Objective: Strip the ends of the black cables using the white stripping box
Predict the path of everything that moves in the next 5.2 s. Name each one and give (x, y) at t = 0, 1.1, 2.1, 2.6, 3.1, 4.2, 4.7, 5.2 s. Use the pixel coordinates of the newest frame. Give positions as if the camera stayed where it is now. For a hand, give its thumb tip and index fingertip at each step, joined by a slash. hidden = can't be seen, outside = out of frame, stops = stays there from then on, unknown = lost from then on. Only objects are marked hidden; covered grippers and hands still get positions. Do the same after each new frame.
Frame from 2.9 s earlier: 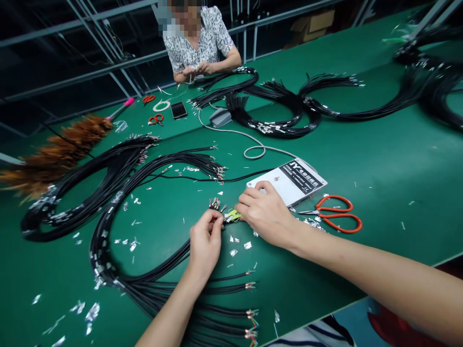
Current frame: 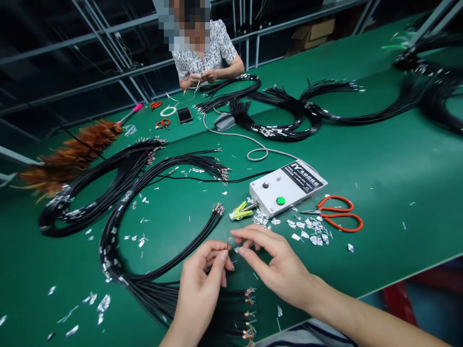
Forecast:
black cable: (172, 282) (174, 282) (177, 278) (178, 278) (178, 270) (185, 259) (176, 266) hidden
left hand: (230, 248)/(231, 252) (229, 249)/(227, 249) (225, 240)/(225, 248) (229, 242)/(234, 250) (227, 225)/(226, 230) (228, 217)/(227, 222) (220, 227)/(222, 233) (221, 252)/(224, 260)
right hand: (242, 248)/(229, 235) (226, 246)/(229, 249) (233, 246)/(234, 236) (237, 243)/(243, 239) (246, 213)/(243, 207) (284, 204)/(278, 203) (290, 213)/(285, 216) (252, 272)/(239, 276)

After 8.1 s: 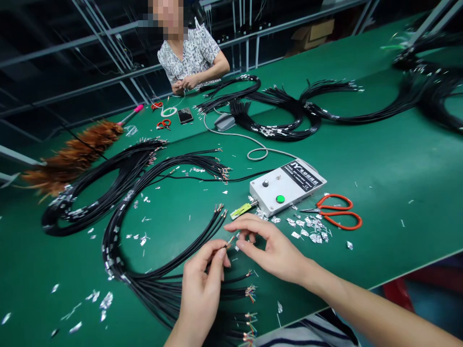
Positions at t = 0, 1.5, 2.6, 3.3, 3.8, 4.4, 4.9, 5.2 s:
left hand: (224, 249)/(229, 250) (225, 248)/(225, 241) (222, 246)/(221, 248) (236, 268)/(239, 278) (230, 266)/(222, 256) (221, 252)/(221, 259) (219, 250)/(219, 256) (216, 248)/(215, 252)
right hand: (240, 241)/(223, 234) (219, 249)/(224, 248) (232, 244)/(231, 234) (244, 272)/(243, 273) (228, 264)/(228, 267) (228, 254)/(228, 255) (217, 248)/(218, 249) (214, 245)/(218, 251)

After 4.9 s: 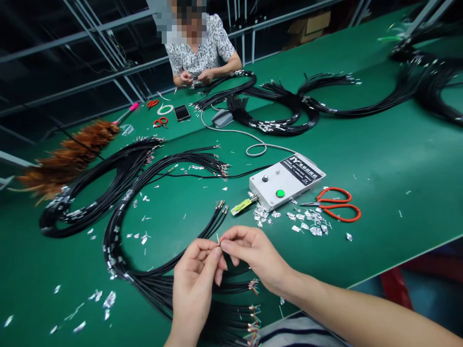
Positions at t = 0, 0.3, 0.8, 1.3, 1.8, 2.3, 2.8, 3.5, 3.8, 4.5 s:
black cable: (166, 273) (166, 272) (165, 272) (166, 273) (167, 273) (170, 274) (171, 272) (171, 272) (183, 271) (182, 265)
left hand: (221, 246)/(220, 251) (218, 244)/(217, 248) (214, 245)/(211, 246) (218, 246)/(217, 250) (218, 248)/(214, 239) (225, 249)/(223, 238) (220, 241)/(217, 241) (220, 243)/(222, 247) (229, 237)/(237, 243) (227, 227)/(231, 232)
right hand: (219, 243)/(220, 245) (215, 240)/(220, 246) (216, 249)/(223, 252) (211, 244)/(214, 247) (216, 247)/(217, 248) (217, 247)/(222, 251) (221, 245)/(226, 249) (225, 245)/(232, 250) (240, 236)/(246, 244) (245, 213)/(248, 215)

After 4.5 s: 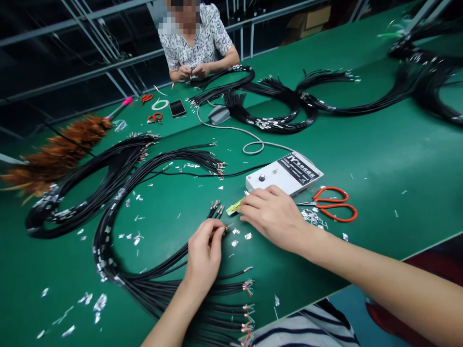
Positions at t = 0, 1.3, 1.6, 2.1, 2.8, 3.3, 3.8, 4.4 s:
black cable: (175, 268) (179, 255) (179, 255) (173, 262) hidden hidden hidden hidden
black cable: hidden hidden hidden hidden (171, 279) (158, 282) (159, 285) (160, 287)
left hand: (222, 228)/(226, 233) (224, 211)/(225, 215) (223, 212)/(225, 216) (218, 216)/(220, 219) (222, 257)/(219, 247) (211, 256)/(214, 256) (214, 259)/(217, 259) (215, 263)/(221, 260)
right hand: (241, 213)/(244, 216) (240, 201)/(242, 206) (254, 202)/(248, 199) (289, 204)/(283, 213) (227, 257)/(221, 257) (218, 251)/(224, 250) (237, 231)/(231, 238) (230, 240)/(232, 247)

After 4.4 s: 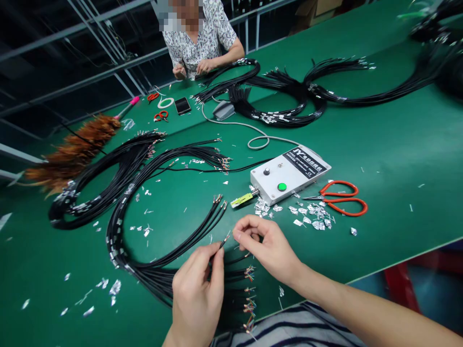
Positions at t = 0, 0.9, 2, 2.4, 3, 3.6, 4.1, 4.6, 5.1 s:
black cable: (168, 273) (169, 272) (172, 259) (173, 270) (168, 270) (171, 264) (173, 263) (173, 266) (170, 267)
left hand: (219, 253)/(225, 250) (220, 256)/(226, 252) (221, 234)/(224, 235) (219, 261)/(224, 264) (228, 251)/(231, 257) (224, 238)/(225, 235) (226, 235)/(227, 242) (227, 236)/(223, 241) (226, 236)/(219, 240)
right hand: (234, 231)/(235, 238) (239, 223)/(241, 229) (236, 258)/(225, 261) (210, 237)/(203, 231) (244, 295)/(225, 298) (232, 225)/(229, 225) (227, 230)/(230, 232) (223, 233)/(227, 234) (218, 234)/(222, 232)

